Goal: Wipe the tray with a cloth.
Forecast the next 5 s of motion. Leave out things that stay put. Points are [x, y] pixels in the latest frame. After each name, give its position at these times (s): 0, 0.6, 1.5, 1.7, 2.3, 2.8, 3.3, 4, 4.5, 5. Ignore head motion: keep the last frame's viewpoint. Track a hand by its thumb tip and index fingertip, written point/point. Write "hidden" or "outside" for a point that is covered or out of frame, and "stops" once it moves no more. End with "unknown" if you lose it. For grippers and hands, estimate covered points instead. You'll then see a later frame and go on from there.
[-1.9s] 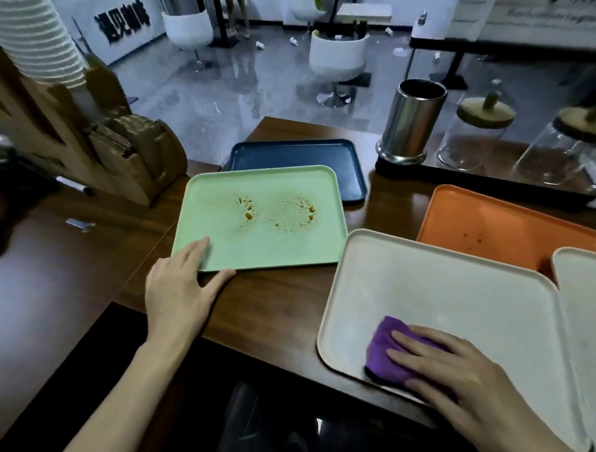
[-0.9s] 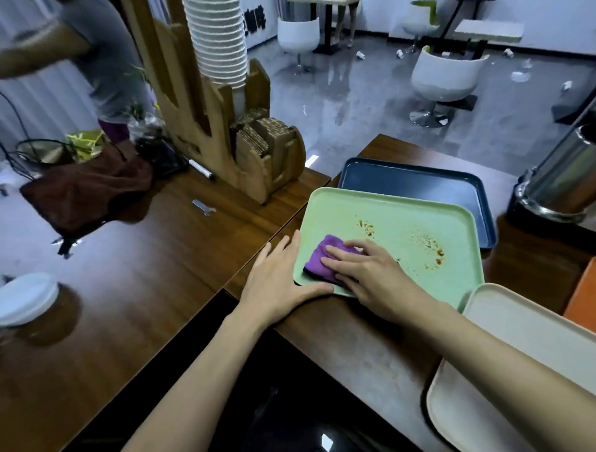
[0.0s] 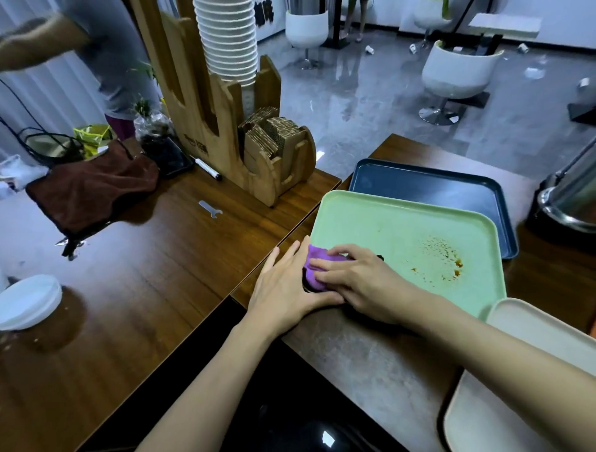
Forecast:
purple cloth: [324, 267] [328, 253] [371, 312] [368, 322] [341, 233] [426, 251] [435, 257] [415, 245] [406, 292] [409, 294]
light green tray: [408, 253] [406, 257] [398, 280] [397, 288] [398, 291] [388, 291] [393, 291] [386, 285] [381, 276] [381, 274]
left hand: [345, 290]/[309, 230] [343, 292]/[308, 233] [341, 279]/[317, 229] [341, 280]/[314, 230] [342, 284]/[316, 234] [338, 278]/[312, 234] [359, 300]/[341, 253] [391, 316]/[374, 260] [388, 304]/[368, 251] [388, 301]/[366, 250]
right hand: [325, 283]/[314, 280] [335, 268]/[320, 263] [385, 329]/[359, 313] [379, 340]/[354, 320] [351, 250]/[335, 228] [437, 264]/[421, 245] [444, 264]/[429, 244] [432, 255]/[409, 238] [426, 307]/[403, 290] [432, 308]/[407, 289]

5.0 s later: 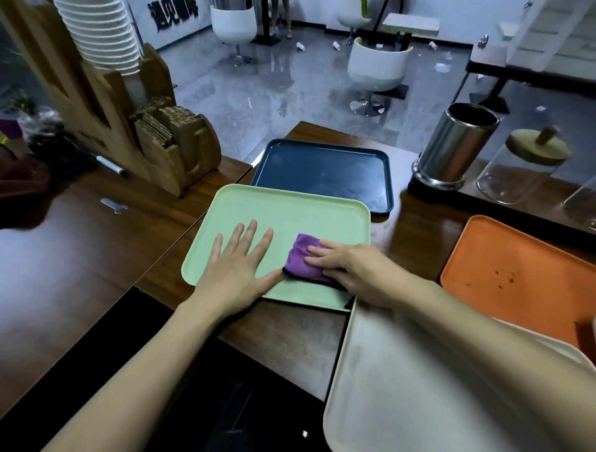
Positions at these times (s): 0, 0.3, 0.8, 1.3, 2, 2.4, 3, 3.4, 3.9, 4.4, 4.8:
purple cloth: [306, 258] [310, 280] [310, 281] [309, 209] [317, 262] [298, 257] [292, 230] [230, 245] [199, 268] [263, 236] [415, 269]
light green tray: [281, 244] [282, 246] [282, 245] [284, 248] [286, 254] [287, 253] [287, 256] [287, 256] [291, 254] [290, 255] [289, 259]
left hand: [286, 266]/[270, 226] [283, 262]/[270, 225] [267, 253]/[269, 224] [268, 257]/[271, 227] [269, 256]/[272, 229] [268, 260]/[272, 231] [267, 271]/[274, 259] [224, 285]/[217, 259] [205, 282]/[194, 245] [208, 279]/[196, 239] [332, 332]/[336, 293]
right hand: [325, 267]/[304, 255] [331, 289]/[306, 278] [331, 293]/[301, 281] [330, 224]/[317, 219] [328, 273]/[314, 265] [312, 268]/[295, 253] [306, 240]/[295, 227] [241, 249]/[217, 238] [207, 281]/[183, 276] [277, 243]/[255, 231] [428, 274]/[405, 250]

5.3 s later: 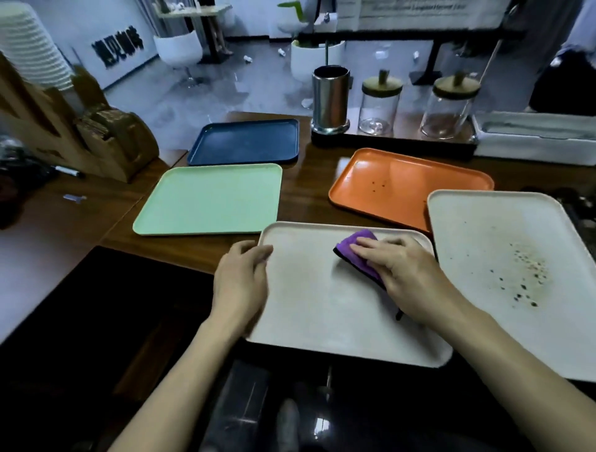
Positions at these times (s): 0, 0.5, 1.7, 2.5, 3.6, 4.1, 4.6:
purple cloth: [359, 253] [368, 231] [392, 233] [349, 203] [321, 205] [351, 212] [334, 208]
off-white tray: [345, 291] [268, 227] [214, 199] stops
orange tray: [408, 189] [408, 189] [401, 193] [392, 196] [395, 192] [391, 192] [390, 196]
left hand: [262, 261]/[271, 249] [186, 212]/[196, 195] [343, 201]/[338, 182] [342, 214]/[314, 183] [338, 214]/[308, 182] [335, 218]/[311, 186] [334, 215]/[310, 187]
right hand: [376, 263]/[351, 244] [385, 248]/[363, 223] [398, 248]/[394, 227] [355, 211]/[343, 202] [328, 216]/[312, 213] [360, 221]/[342, 216] [342, 215]/[325, 208]

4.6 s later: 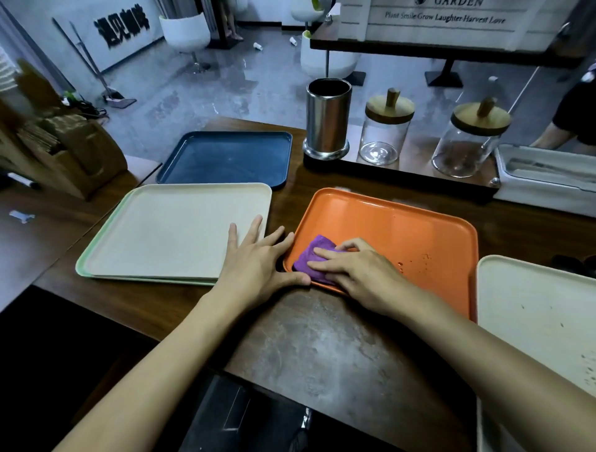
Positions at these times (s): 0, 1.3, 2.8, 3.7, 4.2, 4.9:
purple cloth: [318, 260] [396, 211] [396, 208] [423, 218] [399, 262] [365, 264]
orange tray: [386, 252] [375, 241] [374, 244] [365, 245] [362, 243] [369, 242]
left hand: [315, 276]/[293, 228] [320, 278]/[308, 235] [349, 254]/[342, 205] [357, 254]/[356, 203] [358, 253]/[356, 203] [315, 282]/[319, 223]
right hand: [327, 270]/[307, 259] [397, 219]/[393, 200] [402, 216]/[395, 208] [436, 231]/[430, 214] [402, 276]/[400, 251] [375, 283]/[360, 258]

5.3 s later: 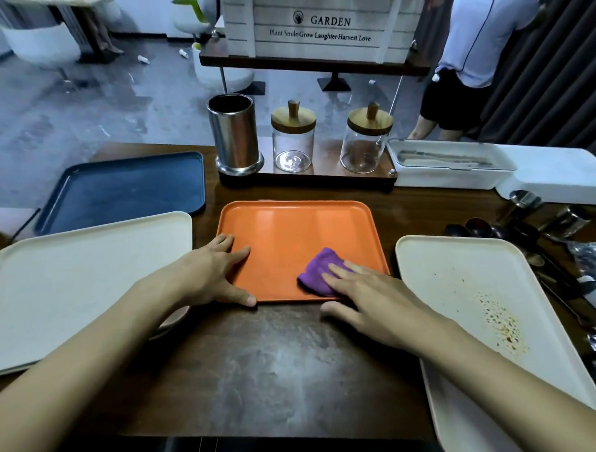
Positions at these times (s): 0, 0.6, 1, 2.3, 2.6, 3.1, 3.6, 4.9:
purple cloth: [323, 273] [339, 227] [319, 259] [333, 259] [329, 224] [281, 258] [234, 213] [247, 207]
left hand: [256, 304]/[250, 244] [254, 303]/[250, 245] [255, 301]/[250, 244] [250, 300]/[231, 231] [253, 300]/[240, 230] [252, 301]/[234, 233] stops
right hand: [320, 305]/[320, 267] [306, 259]/[342, 218] [279, 301]/[315, 243] [308, 294]/[333, 250] [312, 240]/[335, 214] [265, 284]/[282, 248] [234, 220]/[227, 205] [242, 218]/[238, 202]

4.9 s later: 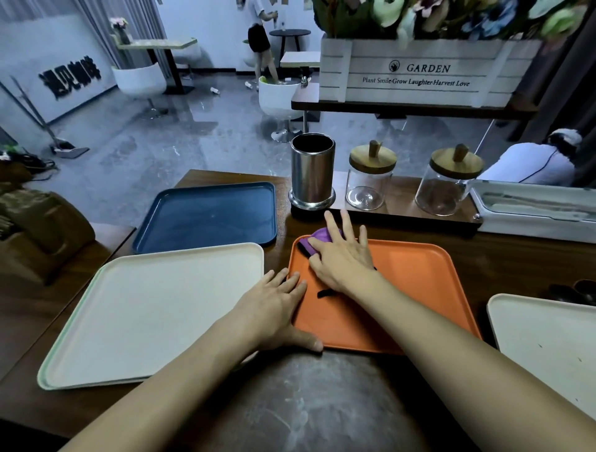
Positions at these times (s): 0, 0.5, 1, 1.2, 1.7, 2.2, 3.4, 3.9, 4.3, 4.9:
purple cloth: [319, 243] [408, 256] [379, 300] [324, 298] [400, 319] [412, 306] outside outside outside [387, 376]
orange tray: [382, 294] [379, 295] [375, 295] [378, 295] [374, 295] [369, 293] [383, 293] stops
off-white tray: [551, 354] [551, 354] [551, 354] [551, 354] [551, 354] [551, 354] [541, 432] [490, 445] [504, 446] outside
left hand: [324, 344]/[308, 272] [324, 343]/[308, 273] [325, 346]/[309, 275] [330, 350]/[309, 277] [324, 346]/[308, 275] [326, 346]/[306, 275] outside/[472, 390] [416, 365]/[434, 356] [410, 382]/[401, 336] outside/[376, 360]
right hand: [313, 255]/[308, 237] [404, 264]/[402, 245] [380, 320]/[370, 285] [323, 319]/[315, 285] [404, 337]/[394, 299] [428, 330]/[411, 295] outside outside outside/[511, 444] [392, 393]/[370, 350]

